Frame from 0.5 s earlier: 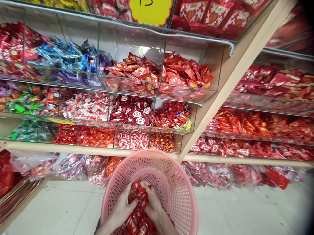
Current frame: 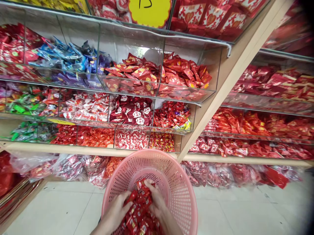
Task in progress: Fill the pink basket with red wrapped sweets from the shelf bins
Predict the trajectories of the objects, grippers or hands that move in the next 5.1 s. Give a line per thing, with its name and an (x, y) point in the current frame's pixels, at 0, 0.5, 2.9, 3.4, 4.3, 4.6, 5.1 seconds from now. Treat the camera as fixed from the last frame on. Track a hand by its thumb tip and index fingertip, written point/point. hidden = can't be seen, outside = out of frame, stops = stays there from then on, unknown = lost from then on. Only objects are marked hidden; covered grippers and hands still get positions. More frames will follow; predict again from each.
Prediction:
left hand: (132, 201)/(135, 195) (125, 205)/(128, 197) (129, 209)/(129, 207) (116, 183)/(112, 175) stops
right hand: (146, 182)/(149, 184) (143, 184)/(146, 185) (150, 182)/(150, 181) (149, 182)/(151, 182) (132, 207)/(132, 205) (133, 206)/(133, 203) (147, 179)/(146, 176)

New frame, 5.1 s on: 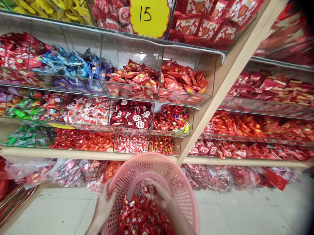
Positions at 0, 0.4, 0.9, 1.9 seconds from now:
right hand: (147, 183)/(147, 180) (144, 190)/(145, 184) (124, 226)/(124, 211) (135, 198)/(135, 198)

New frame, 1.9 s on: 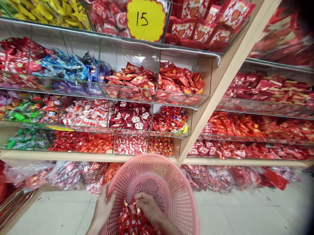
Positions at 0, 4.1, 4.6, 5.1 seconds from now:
pink plastic basket: (150, 198) (146, 208) (147, 198) (149, 201)
left hand: (116, 190)/(112, 182) (125, 169)/(125, 168) (126, 167)/(125, 165) (128, 169)/(127, 167)

